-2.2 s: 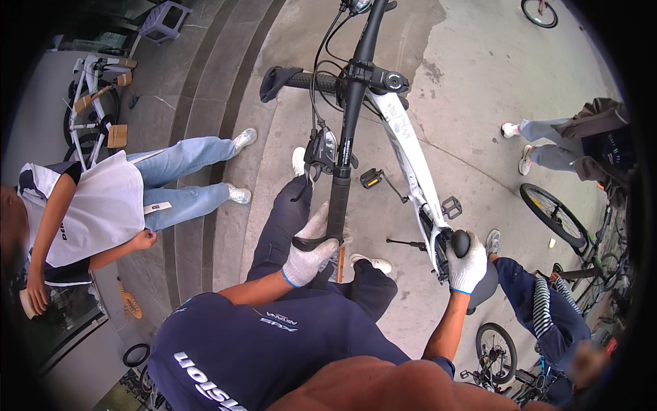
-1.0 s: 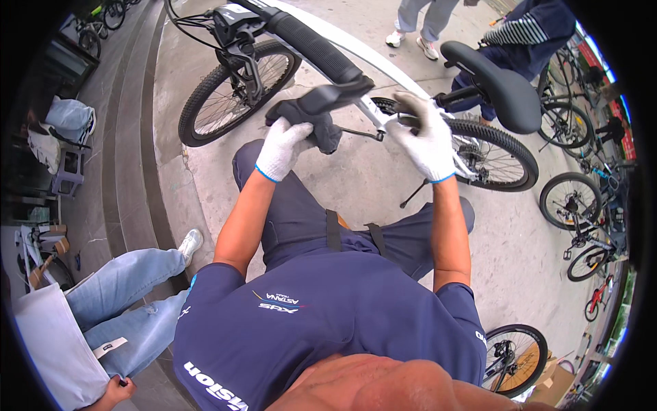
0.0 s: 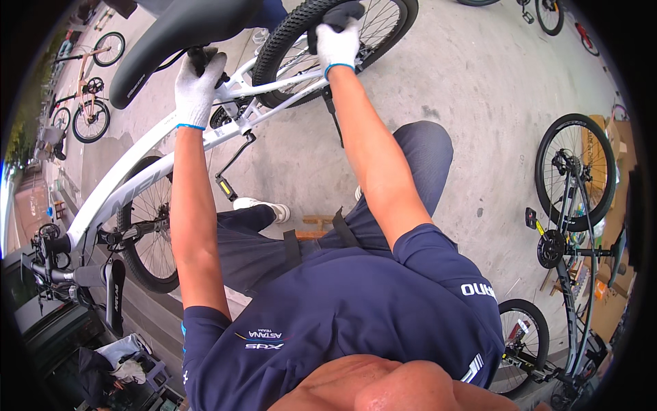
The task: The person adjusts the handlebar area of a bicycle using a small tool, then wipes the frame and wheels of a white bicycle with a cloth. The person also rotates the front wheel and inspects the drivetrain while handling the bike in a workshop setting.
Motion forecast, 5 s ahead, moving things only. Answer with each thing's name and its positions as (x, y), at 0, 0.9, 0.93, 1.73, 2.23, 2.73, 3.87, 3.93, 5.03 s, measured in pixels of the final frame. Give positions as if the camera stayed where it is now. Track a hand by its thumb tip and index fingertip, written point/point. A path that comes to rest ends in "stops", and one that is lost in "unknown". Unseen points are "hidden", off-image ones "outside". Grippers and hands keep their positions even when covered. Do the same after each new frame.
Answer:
dark gray cloth: (335, 21) (322, 37) (339, 26) (343, 25) (347, 20) (323, 36) (260, 101) (260, 102) (263, 123)
left hand: (221, 56)/(216, 53) (221, 46)/(224, 56) (222, 46)/(224, 56) (221, 55)/(224, 64) (221, 52)/(223, 62) (219, 53)/(223, 62) (226, 43)/(227, 56) (223, 41)/(224, 55) (217, 49)/(217, 56)
right hand: (319, 29)/(336, 19) (325, 32)/(334, 24) (347, 16)/(353, 10) (346, 17)/(346, 17) (351, 16)/(358, 15) (321, 38)/(334, 31) (249, 117)/(253, 113) (249, 115)/(252, 113) (269, 124)/(266, 118)

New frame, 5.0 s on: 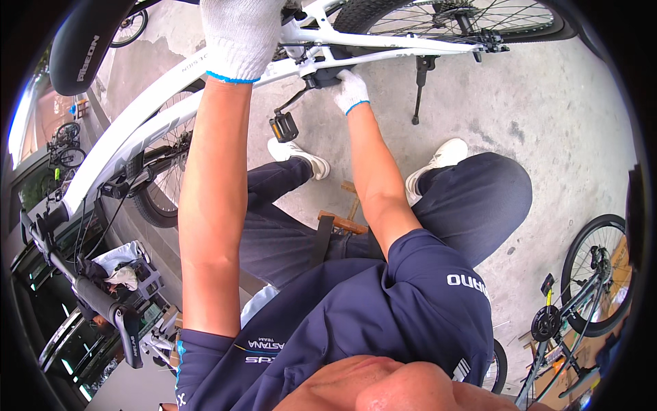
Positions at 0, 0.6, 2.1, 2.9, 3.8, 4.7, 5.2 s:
white mountain bicycle: (251, 57) (201, 88) (181, 122) (192, 95) (135, 195) (135, 195) (162, 132)
dark gray cloth: (331, 70) (312, 77) (310, 76) (241, 83) (301, 130) (415, 28) (478, 2)
left hand: outside outside (212, 21)/outside (116, 109)/(112, 116) (276, 133)/(281, 108) (237, 202)/(231, 184) unknown
right hand: (337, 69)/(334, 59) (306, 58)/(325, 50) (302, 91)/(316, 70) (251, 106)/(243, 84) (324, 151)/(327, 111) (440, 41)/(435, 7) (503, 12)/outside

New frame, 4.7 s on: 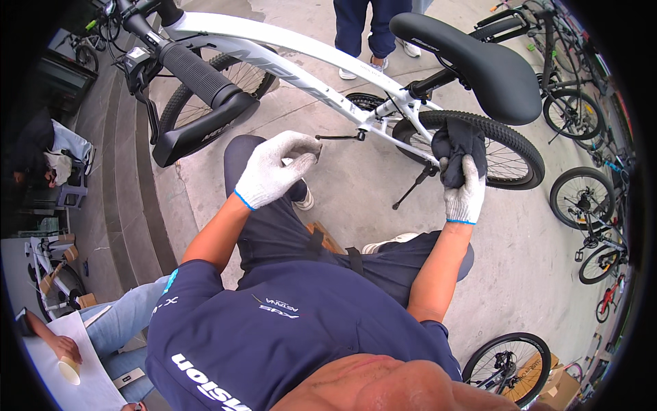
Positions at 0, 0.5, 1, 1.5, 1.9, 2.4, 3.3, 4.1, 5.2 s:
white mountain bicycle: (344, 82) (362, 83) (401, 102) (407, 129) (388, 139) (386, 133) (377, 127) (374, 124) (367, 114)
dark gray cloth: (459, 146) (492, 150) (547, 138) (465, 157) (495, 188) (472, 173) (497, 188) (482, 150) (425, 140)
left hand: (311, 159)/(316, 146) (446, 15)/(433, 5) (447, 48)/(426, 40) (377, 151)/(350, 126) (340, 230)/(330, 173) (366, 247)/(335, 178) (371, 260)/(338, 191) (371, 248)/(348, 189) (407, 241)/(361, 191)
right hand: (467, 157)/(473, 142) (502, 159)/(506, 149) (550, 151)/(556, 141) (479, 169)/(461, 152) (505, 193)/(487, 182) (478, 174)/(463, 166) (517, 192)/(500, 188) (492, 148)/(483, 146) (441, 147)/(425, 140)

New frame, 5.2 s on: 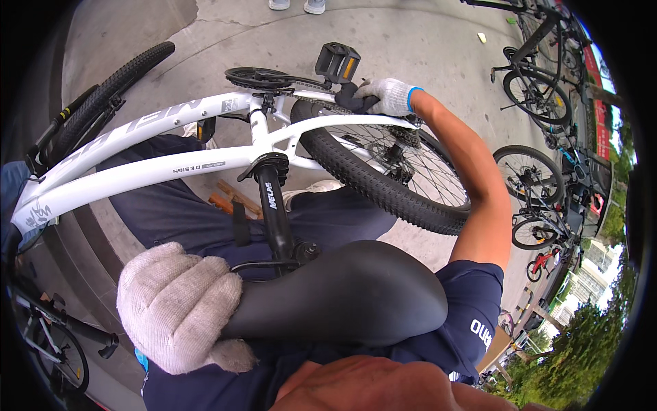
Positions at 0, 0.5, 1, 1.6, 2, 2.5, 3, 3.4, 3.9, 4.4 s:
white mountain bicycle: (236, 152) (233, 155) (228, 154) (228, 163) (227, 164) (233, 168) (222, 184) (203, 191) (233, 160) (231, 161)
dark gray cloth: (354, 99) (384, 104) (350, 92) (345, 92) (359, 92) (375, 94) (310, 112) (303, 117) (342, 112) (376, 114)
left hand: (276, 362)/(229, 283) (274, 367)/(223, 283) (272, 354)/(227, 283) (275, 356)/(224, 281) (266, 349)/(229, 284) (268, 360)/(227, 287) (266, 365)/(226, 291) (185, 341)/(202, 304) (180, 122)/(170, 112) (185, 126)/(174, 118)
right hand: (373, 110)/(355, 98) (389, 112)/(371, 98) (356, 108)/(346, 86) (342, 107)/(340, 86) (355, 110)/(348, 91) (372, 109)/(371, 89) (319, 124)/(311, 103) (318, 137)/(307, 115) (345, 124)/(346, 109) (363, 120)/(370, 107)

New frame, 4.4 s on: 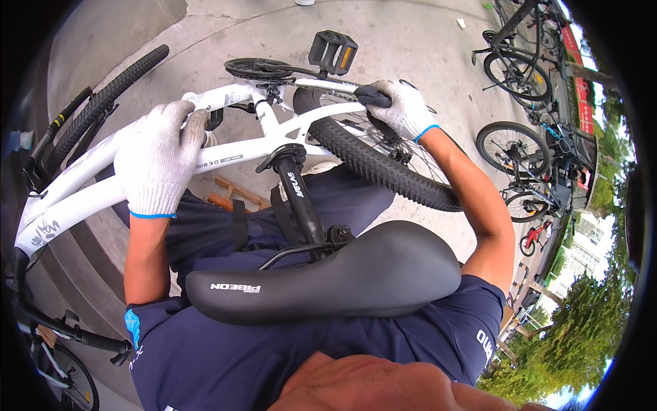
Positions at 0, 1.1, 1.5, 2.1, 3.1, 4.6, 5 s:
white mountain bicycle: (246, 146) (248, 147) (249, 146) (249, 147) (243, 150) (242, 150) (232, 151)
dark gray cloth: (373, 99) (341, 101) (362, 98) (349, 98) (388, 101) (323, 58) outside
left hand: (199, 113)/(186, 107) (203, 124)/(192, 116) (205, 123)/(193, 115) (205, 126)/(194, 117) (206, 132)/(191, 138) (219, 140)/(198, 149) (231, 155)/(211, 158)
right hand: (362, 104)/(366, 93) (342, 114)/(343, 92) (352, 107)/(359, 95) (349, 108)/(355, 91) (397, 111)/(391, 96) (334, 60)/(338, 54) outside

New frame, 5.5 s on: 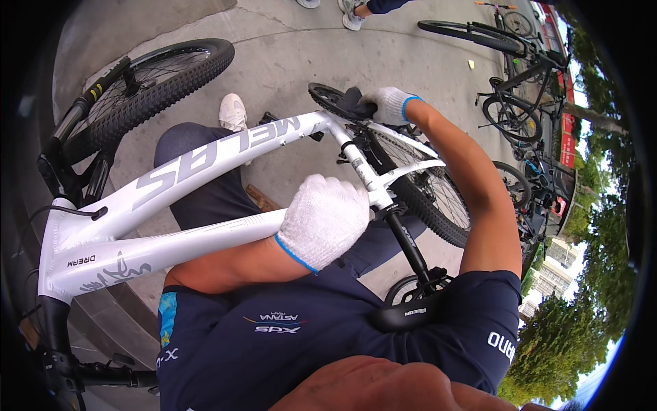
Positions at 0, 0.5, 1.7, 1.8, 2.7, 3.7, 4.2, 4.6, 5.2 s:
white mountain bicycle: (328, 190) (332, 193) (351, 193) (353, 193) (353, 165) (375, 138) (384, 138) (382, 135) (385, 131)
dark gray cloth: (355, 103) (328, 86) (400, 98) (459, 107) (468, 203) (491, 184) (492, 186) (500, 199) (491, 179)
left hand: (366, 214)/(346, 206) (362, 215)/(341, 205) (341, 215)/(334, 198) (337, 216)/(335, 195) (335, 181)/(330, 156) (370, 142)/(374, 106) (386, 148)/(381, 115) (385, 144)/(381, 110) (389, 138)/(380, 110)
right hand: (377, 113)/(362, 105) (337, 92)/(329, 81) (427, 98)/(413, 86) (484, 125)/(475, 106) (487, 219)/(478, 204) (477, 201)/(483, 195) (474, 196)/(480, 189) (487, 206)/(497, 201) (470, 193)/(478, 187)

